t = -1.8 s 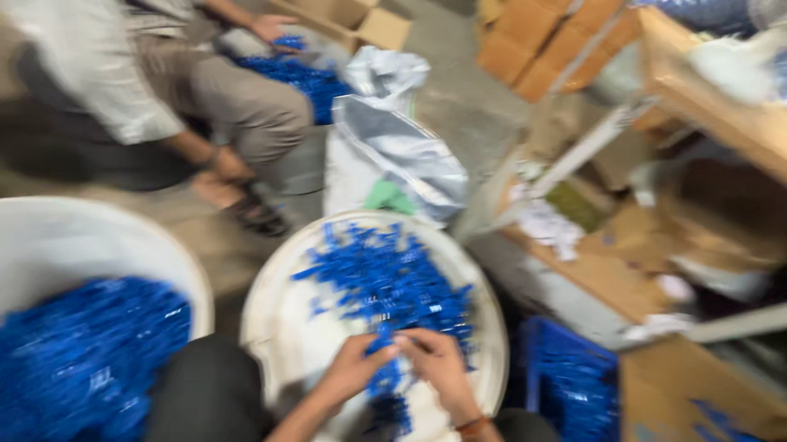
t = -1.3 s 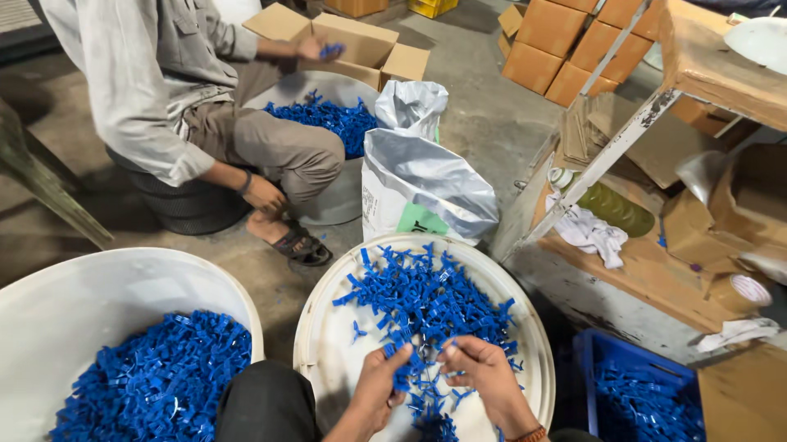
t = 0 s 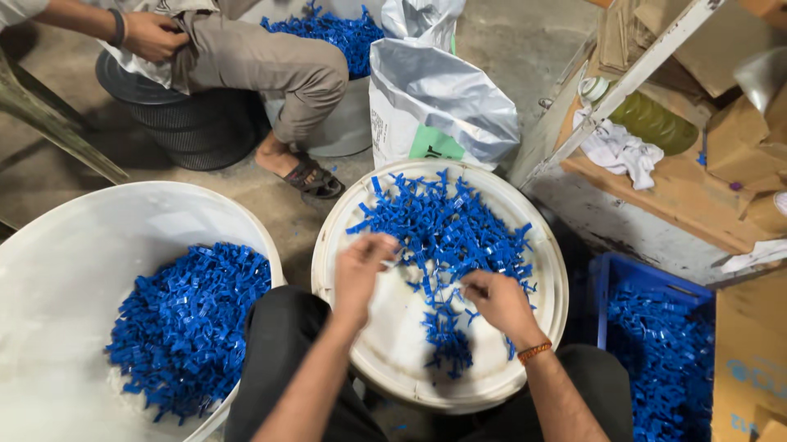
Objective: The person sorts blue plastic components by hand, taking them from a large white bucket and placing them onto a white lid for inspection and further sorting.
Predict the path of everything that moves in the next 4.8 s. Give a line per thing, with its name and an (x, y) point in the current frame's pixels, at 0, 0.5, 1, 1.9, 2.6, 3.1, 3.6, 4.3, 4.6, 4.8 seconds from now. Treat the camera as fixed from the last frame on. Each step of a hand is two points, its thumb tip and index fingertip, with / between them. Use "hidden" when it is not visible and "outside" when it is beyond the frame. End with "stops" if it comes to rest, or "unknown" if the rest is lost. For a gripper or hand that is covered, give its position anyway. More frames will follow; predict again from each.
left hand: (389, 243)/(394, 243) (430, 306)/(431, 292) (457, 283)/(455, 262) (439, 313)/(438, 305) (455, 276)/(452, 273) (440, 261)/(432, 271) (418, 249)/(425, 257) (420, 244)/(422, 254) (429, 248)/(431, 259) (443, 252)/(441, 268)
right hand: (463, 293)/(464, 283) (451, 307)/(454, 279) (466, 269)/(460, 266) (486, 240)/(481, 253) (451, 259)/(445, 266) (442, 281)/(446, 291) (442, 270)/(437, 275) (440, 295)/(438, 288) (452, 268)/(448, 272) (448, 272)/(445, 275)

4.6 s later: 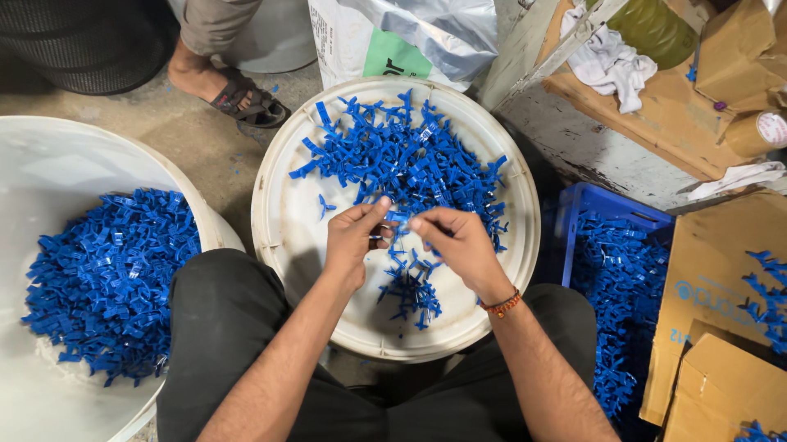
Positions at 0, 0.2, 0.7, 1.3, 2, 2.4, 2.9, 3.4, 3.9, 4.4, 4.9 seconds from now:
handful of blue plastic clips: (375, 235) (381, 235) (388, 240) (363, 228) (366, 238) (368, 243) (383, 253) (374, 237) (374, 231) (396, 251) (390, 245)
blue plastic sprue with clips: hidden hidden hidden hidden hidden hidden (433, 217) (441, 218) (406, 235) (417, 243) hidden
left hand: (385, 202)/(388, 214) (401, 207)/(400, 226) (395, 209)/(397, 232) (363, 209)/(365, 215) (370, 203)/(369, 224) (377, 209)/(378, 217) (395, 212)/(402, 237) (391, 213)/(394, 217) (407, 218)/(404, 227) (411, 254)/(405, 253) (415, 276)/(402, 263)
right hand: (413, 226)/(409, 230) (409, 231)/(405, 234) (408, 231)/(410, 225) (455, 193)/(412, 208) (421, 266)/(425, 256) (417, 255)/(420, 249) (441, 218)/(437, 209) (450, 230)/(444, 201) (403, 240)/(400, 250) (417, 223)/(413, 227) (475, 184)/(467, 205)

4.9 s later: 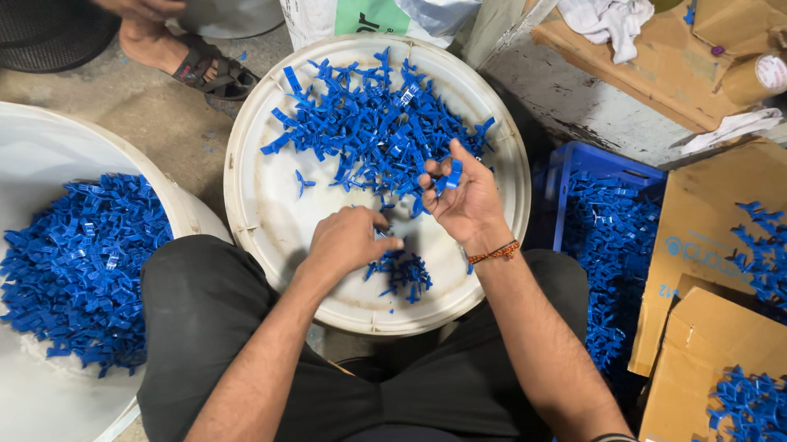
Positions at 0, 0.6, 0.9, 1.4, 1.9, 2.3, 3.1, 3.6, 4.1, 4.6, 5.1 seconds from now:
handful of blue plastic clips: (370, 213) (362, 206) (366, 205) (358, 206) (355, 196) (351, 194) (362, 205) (352, 214) (365, 216) (342, 205) (334, 203)
blue plastic sprue with clips: (445, 179) (404, 193) (399, 200) (386, 194) (386, 181) (388, 176) (393, 199) (414, 194) hidden hidden hidden
left hand: (398, 245)/(384, 232) (393, 211)/(383, 216) (402, 212)/(398, 205) (371, 173)/(375, 191) (368, 171)/(369, 165) (365, 167)/(363, 157) (386, 186)/(383, 175) (351, 170)/(353, 193) (365, 176)/(384, 190) (350, 179)/(345, 173) (336, 164)/(341, 176)
right hand: (458, 142)/(450, 166) (407, 193)/(410, 194) (401, 202)/(400, 199) (392, 196)/(394, 198) (400, 183)/(388, 200) (405, 179)/(398, 182) (406, 200)/(400, 194) (394, 194)/(391, 189) (413, 162)/(404, 152) (415, 180)/(426, 165) (418, 198)/(429, 166)

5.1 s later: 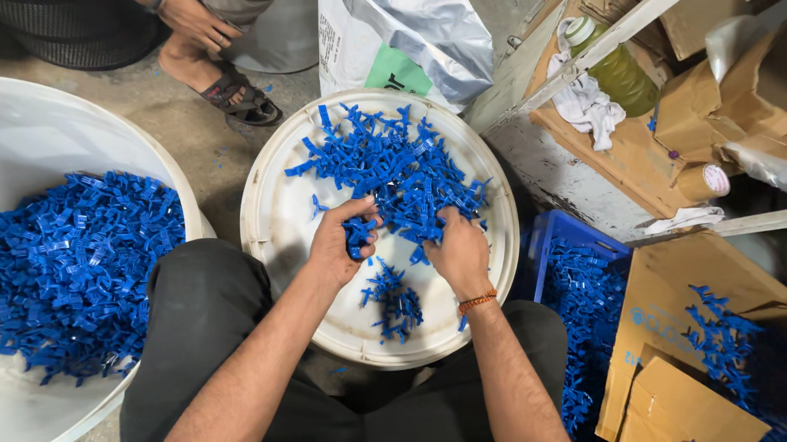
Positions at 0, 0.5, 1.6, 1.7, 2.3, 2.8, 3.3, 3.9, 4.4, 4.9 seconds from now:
handful of blue plastic clips: (358, 235) (360, 238) (362, 236) (363, 236) (367, 241) (368, 245) (362, 240) (365, 247) (371, 245) (370, 240)
blue plastic sprue with clips: (433, 225) (441, 212) (401, 227) (400, 229) (394, 237) (392, 275) hidden hidden hidden hidden
left hand: (367, 200)/(367, 212) (373, 200)/(368, 220) (382, 200)/(375, 208) (384, 205)/(378, 208) (386, 213)/(382, 221) (389, 219)/(381, 223) (385, 214)/(378, 216) (385, 220)/(381, 224) (393, 215)/(386, 226) (394, 209)/(387, 222)
right hand: (427, 242)/(440, 216) (450, 221)/(455, 214) (411, 232)/(404, 228) (408, 235)/(398, 231) (407, 242)/(404, 246) (393, 278)/(393, 274) (423, 244)/(432, 231) (426, 236)/(431, 235) (411, 256)/(416, 266) (450, 231)/(450, 253)

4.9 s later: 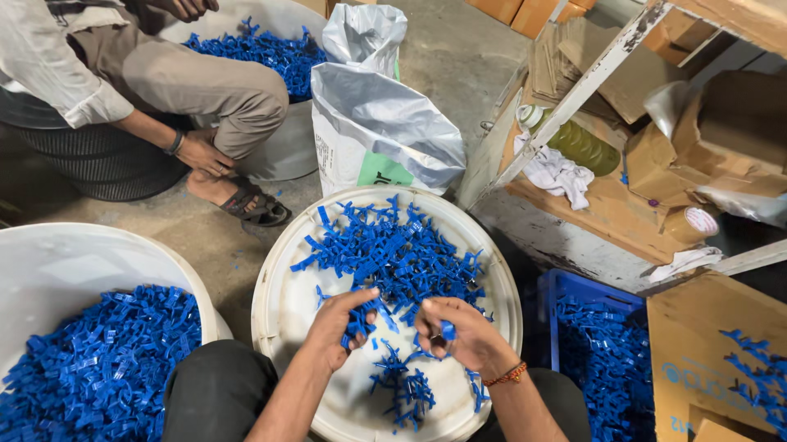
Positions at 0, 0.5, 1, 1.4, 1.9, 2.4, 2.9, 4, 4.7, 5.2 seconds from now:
handful of blue plastic clips: (358, 322) (370, 323) (363, 322) (373, 336) (281, 318) hidden hidden hidden hidden hidden
blue plastic sprue with clips: hidden hidden (416, 294) (384, 295) (432, 284) (418, 303) (389, 313) (394, 313) hidden hidden
left hand: (376, 290)/(371, 303) (389, 302)/(390, 308) (372, 296)/(377, 307) (375, 306)/(386, 317) (270, 294)/(293, 295) (186, 310)/(164, 297) (386, 324)/(386, 325) (387, 320)/(392, 326) (380, 313)/(387, 299) (383, 323)/(377, 317)
right hand: (425, 304)/(429, 324) (401, 321)/(399, 325) (421, 281)/(410, 286) (388, 298)/(381, 297) (436, 279)/(433, 286) (417, 299)/(416, 299) (393, 316)/(390, 314) (396, 306)/(394, 324) (390, 311)/(390, 329) (394, 322)/(383, 322)

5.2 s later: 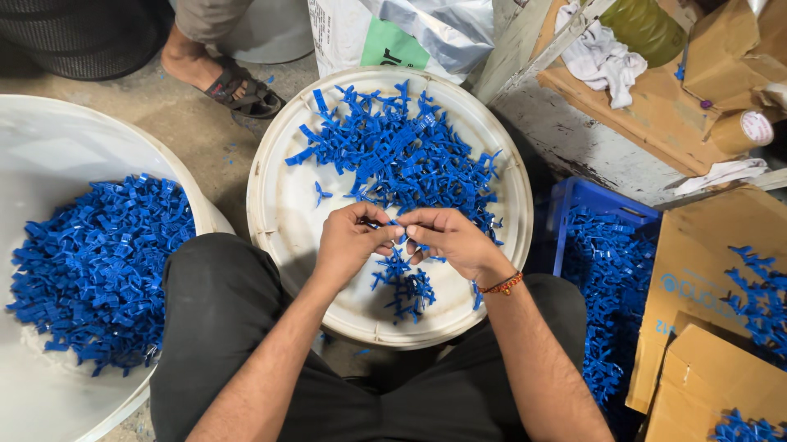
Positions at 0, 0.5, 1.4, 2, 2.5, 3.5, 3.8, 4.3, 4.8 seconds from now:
blue plastic sprue with clips: (397, 226) (409, 219) (399, 223) (412, 218) (407, 232) hidden hidden hidden hidden
blue plastic sprue with clips: hidden hidden hidden hidden hidden hidden hidden (436, 233) (417, 236)
left hand: (397, 230)/(390, 223) (400, 230)/(408, 219) (395, 230)/(396, 231) (396, 210)/(401, 219) (397, 222)/(390, 221) (379, 207)/(366, 230) (379, 204)/(375, 217) (393, 203)/(395, 212) (402, 198)/(398, 215)
right hand: (409, 229)/(397, 229) (417, 217)/(412, 217) (409, 227)/(407, 221) (415, 220)/(410, 207) (405, 239)/(403, 234) (444, 261)/(437, 253) (435, 256)/(432, 254) (433, 221)/(424, 232) (410, 222)/(400, 238)

